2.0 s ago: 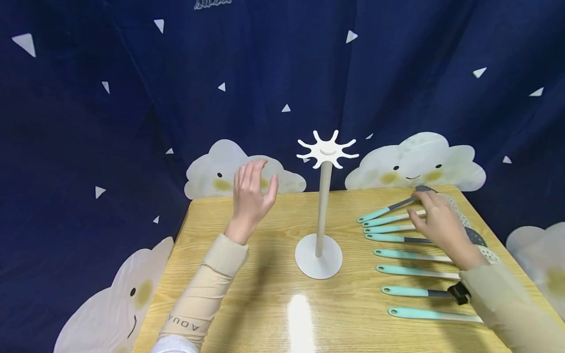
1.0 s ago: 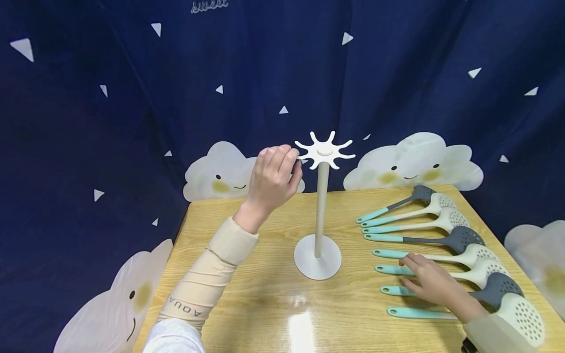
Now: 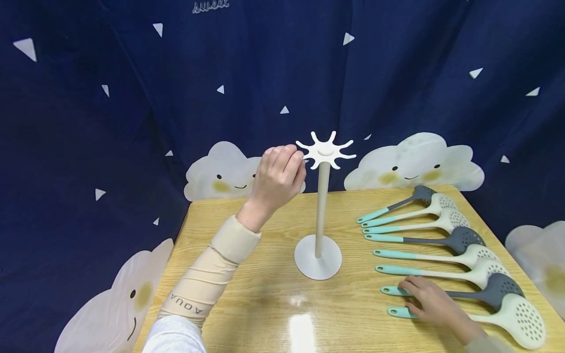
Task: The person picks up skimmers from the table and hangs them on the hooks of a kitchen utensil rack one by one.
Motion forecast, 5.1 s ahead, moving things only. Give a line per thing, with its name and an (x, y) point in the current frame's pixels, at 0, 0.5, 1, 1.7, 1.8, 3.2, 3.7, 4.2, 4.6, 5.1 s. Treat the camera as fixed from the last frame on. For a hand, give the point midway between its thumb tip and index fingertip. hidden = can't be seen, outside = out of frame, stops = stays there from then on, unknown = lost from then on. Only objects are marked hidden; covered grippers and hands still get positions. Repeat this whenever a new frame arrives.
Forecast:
cream skimmer with mint handle: (478, 318) (478, 318) (478, 318) (478, 302) (477, 298) (467, 232) (435, 204) (410, 190) (393, 183) (380, 182)
right hand: (403, 296) (400, 309) (399, 314) (405, 283) (412, 278) (419, 209) (401, 178) (383, 153) (372, 147) (361, 145)

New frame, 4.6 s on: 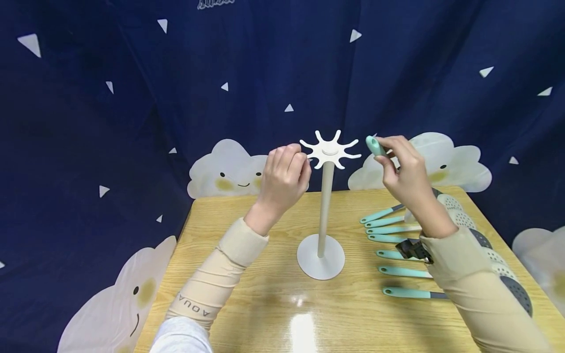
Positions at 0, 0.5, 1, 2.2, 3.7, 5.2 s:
cream skimmer with mint handle: (399, 184) (386, 182) (377, 183) (352, 194) (341, 194) (343, 198)
right hand: (378, 146) (366, 145) (363, 148) (349, 159) (348, 158) (392, 226)

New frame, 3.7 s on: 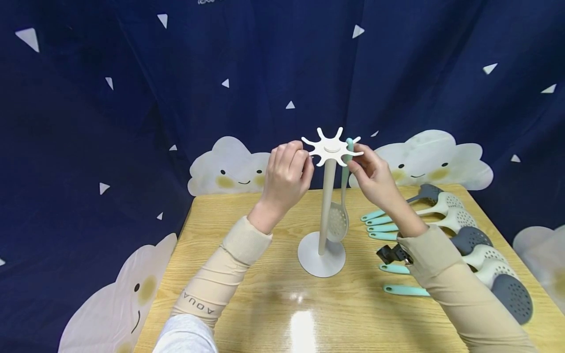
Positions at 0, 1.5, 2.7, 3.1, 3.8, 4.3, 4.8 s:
dark gray skimmer with mint handle: (464, 294) (464, 294) (464, 294) (464, 294) (464, 295) (470, 293) (474, 282)
right hand: (350, 156) (393, 224) (407, 280) (409, 288) (411, 294) (413, 287) (419, 268)

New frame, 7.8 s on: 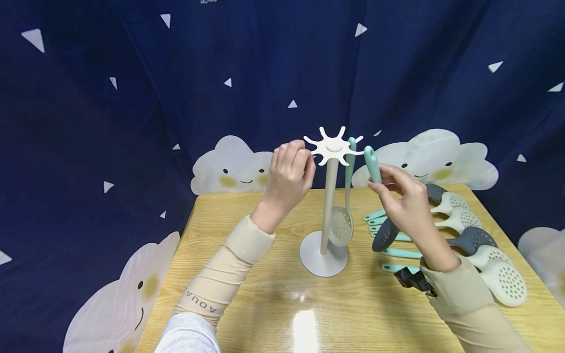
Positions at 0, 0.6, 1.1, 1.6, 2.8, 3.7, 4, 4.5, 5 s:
dark gray skimmer with mint handle: (383, 204) (378, 203) (370, 202) (364, 201) (352, 204) stops
right hand: (373, 177) (367, 175) (360, 174) (357, 176) (350, 180) (357, 182) (368, 187) (379, 202) (389, 223)

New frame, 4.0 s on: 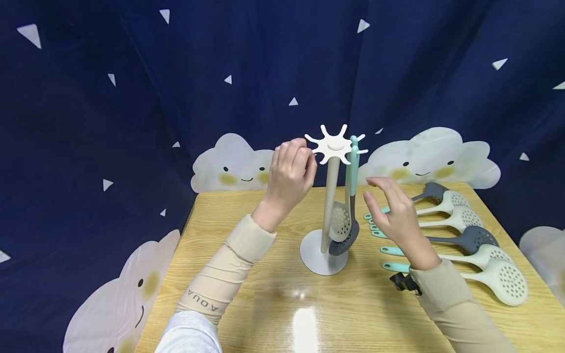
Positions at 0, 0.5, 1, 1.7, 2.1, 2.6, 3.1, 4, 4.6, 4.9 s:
cream skimmer with mint handle: (464, 276) (464, 276) (464, 276) (464, 276) (464, 276) (464, 276) (463, 276) (464, 273) (464, 259) (463, 249)
right hand: (369, 186) (381, 201) (390, 222) (399, 259) (403, 267) (407, 270) (409, 268) (414, 264) (420, 250) (420, 237)

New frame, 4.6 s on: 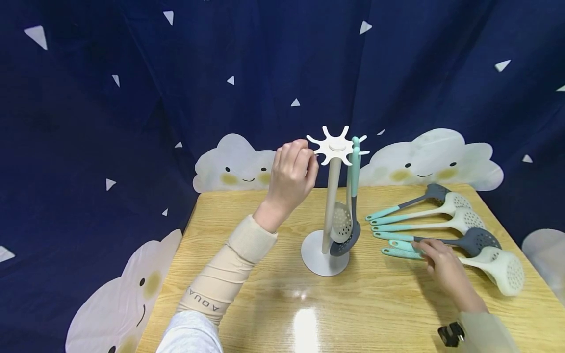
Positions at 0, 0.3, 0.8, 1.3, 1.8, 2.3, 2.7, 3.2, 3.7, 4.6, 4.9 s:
cream skimmer with mint handle: (465, 261) (464, 250) (450, 240) (428, 233) (404, 228) (380, 222) (363, 222) (355, 218) (349, 216) (343, 213) (342, 213)
right hand: (421, 252) (421, 238) (420, 222) (410, 213) (392, 205) (372, 197) (361, 194) (354, 192) (349, 192) (345, 190) (345, 189)

